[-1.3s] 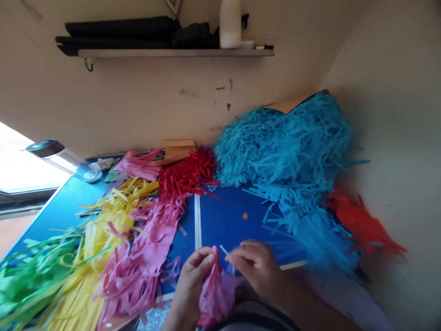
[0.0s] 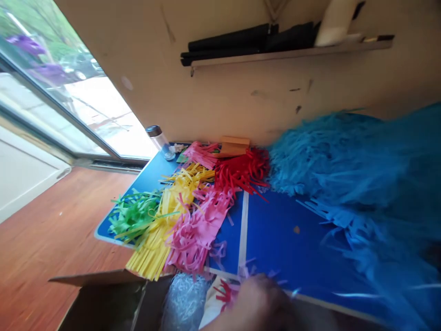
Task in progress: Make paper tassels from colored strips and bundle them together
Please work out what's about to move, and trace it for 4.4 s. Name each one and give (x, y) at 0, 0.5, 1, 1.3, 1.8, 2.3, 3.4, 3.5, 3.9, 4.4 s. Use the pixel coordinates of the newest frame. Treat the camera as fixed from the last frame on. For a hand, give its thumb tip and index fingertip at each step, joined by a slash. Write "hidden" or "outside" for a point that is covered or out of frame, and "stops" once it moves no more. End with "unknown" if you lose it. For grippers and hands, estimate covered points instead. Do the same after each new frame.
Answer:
yellow fringed paper sheet: (169, 210) (160, 210) (163, 189) (159, 144) (272, 225) (272, 226) (273, 217) (274, 216) (268, 217) (273, 226)
left hand: (289, 311)/(287, 304) (188, 193)/(185, 194) (150, 161)/(148, 168) (192, 152)/(184, 159) (276, 242)/(284, 238) (238, 221)/(239, 216) (261, 229)/(256, 217) (261, 235)/(259, 222) (259, 239)/(259, 224) (255, 236)/(261, 237)

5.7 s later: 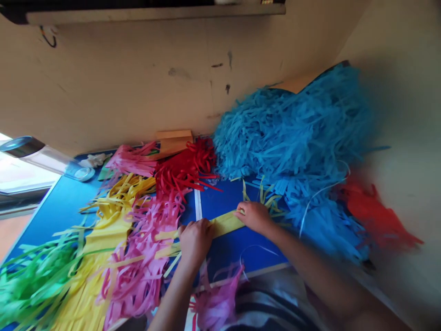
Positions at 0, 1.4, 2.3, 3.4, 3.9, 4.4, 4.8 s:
left hand: (209, 224)/(208, 226) (209, 220)/(206, 230) (214, 224)/(218, 226) (211, 222)/(218, 221) (218, 219)/(221, 221) (211, 225)/(215, 225) (214, 222)/(213, 222)
right hand: (235, 212)/(238, 213) (237, 209)/(242, 212) (227, 220)/(227, 218) (237, 212)/(237, 212) (227, 216)/(228, 215) (241, 211)/(242, 213) (243, 209)/(245, 210)

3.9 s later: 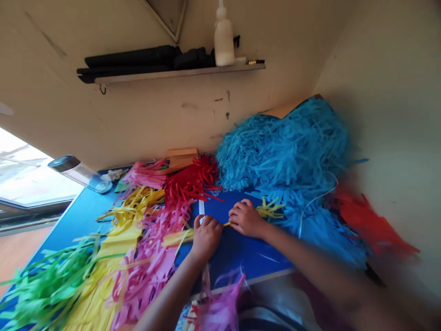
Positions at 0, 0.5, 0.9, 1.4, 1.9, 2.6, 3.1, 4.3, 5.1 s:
yellow fringed paper sheet: (226, 224) (228, 226) (231, 225) (229, 224) (223, 235) (211, 291) (196, 290) (217, 283) (225, 278)
left hand: (221, 225)/(223, 228) (214, 232)/(218, 232) (217, 229)/(216, 230) (221, 227)/(229, 226) (223, 233)/(228, 231) (203, 253)/(211, 247) (187, 249)/(191, 251) (222, 243)/(223, 248) (228, 251)/(228, 249)
right hand: (228, 223)/(230, 223) (242, 220)/(243, 222) (244, 218)/(246, 219) (238, 221)/(236, 221) (230, 227)/(232, 236) (202, 249)/(208, 243) (208, 202)/(208, 201) (226, 241)/(228, 242) (237, 246)/(233, 245)

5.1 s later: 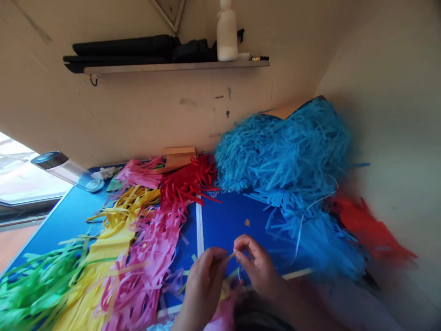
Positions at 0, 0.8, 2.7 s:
yellow fringed paper sheet: (224, 288) (223, 273) hidden
left hand: (227, 258)/(228, 256) (232, 257)/(236, 258) unknown
right hand: (236, 252)/(233, 251) (239, 251)/(238, 258) (326, 184)/(318, 187)

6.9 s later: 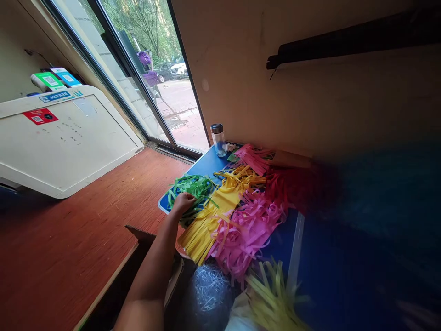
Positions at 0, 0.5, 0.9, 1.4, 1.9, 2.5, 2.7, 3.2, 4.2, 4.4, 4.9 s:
green fringed paper sheet: (192, 191) (191, 191) (192, 192) (195, 195) (196, 195) (174, 176) (169, 133) (278, 191) (316, 251) (322, 252) (333, 254)
left hand: (197, 197)/(195, 196) (192, 192)/(190, 191) (191, 189)/(191, 187) (194, 192)/(192, 192) (188, 187)/(191, 187) (154, 154)/(153, 152) (154, 109)/(157, 109) (274, 197)/(280, 200) (327, 277)/(338, 281) (325, 273)/(336, 276) (333, 270)/(338, 273)

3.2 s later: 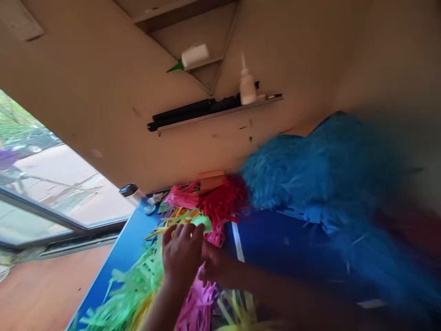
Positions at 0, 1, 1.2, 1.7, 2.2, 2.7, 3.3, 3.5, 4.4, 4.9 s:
green fringed paper sheet: (198, 228) (254, 252) (255, 249) (260, 246) (265, 251) (267, 254) (267, 250) (267, 250) (270, 244) (275, 244)
left hand: (196, 236)/(203, 234) (267, 267)/(274, 264) (264, 265)/(271, 260) (264, 259)/(268, 258) (260, 267)/(257, 254) (271, 272)/(277, 264) (257, 247)/(253, 254) (256, 247)/(253, 253) (264, 259)/(267, 252) (260, 254)/(265, 252)
right hand: (194, 276)/(186, 250) (283, 239)/(281, 227) (278, 268)/(275, 261) (312, 236)/(295, 226) (281, 254)/(272, 252) (284, 265)/(280, 265) (276, 241)/(277, 244) (277, 241)/(277, 243) (285, 255)/(276, 251) (309, 218)/(295, 208)

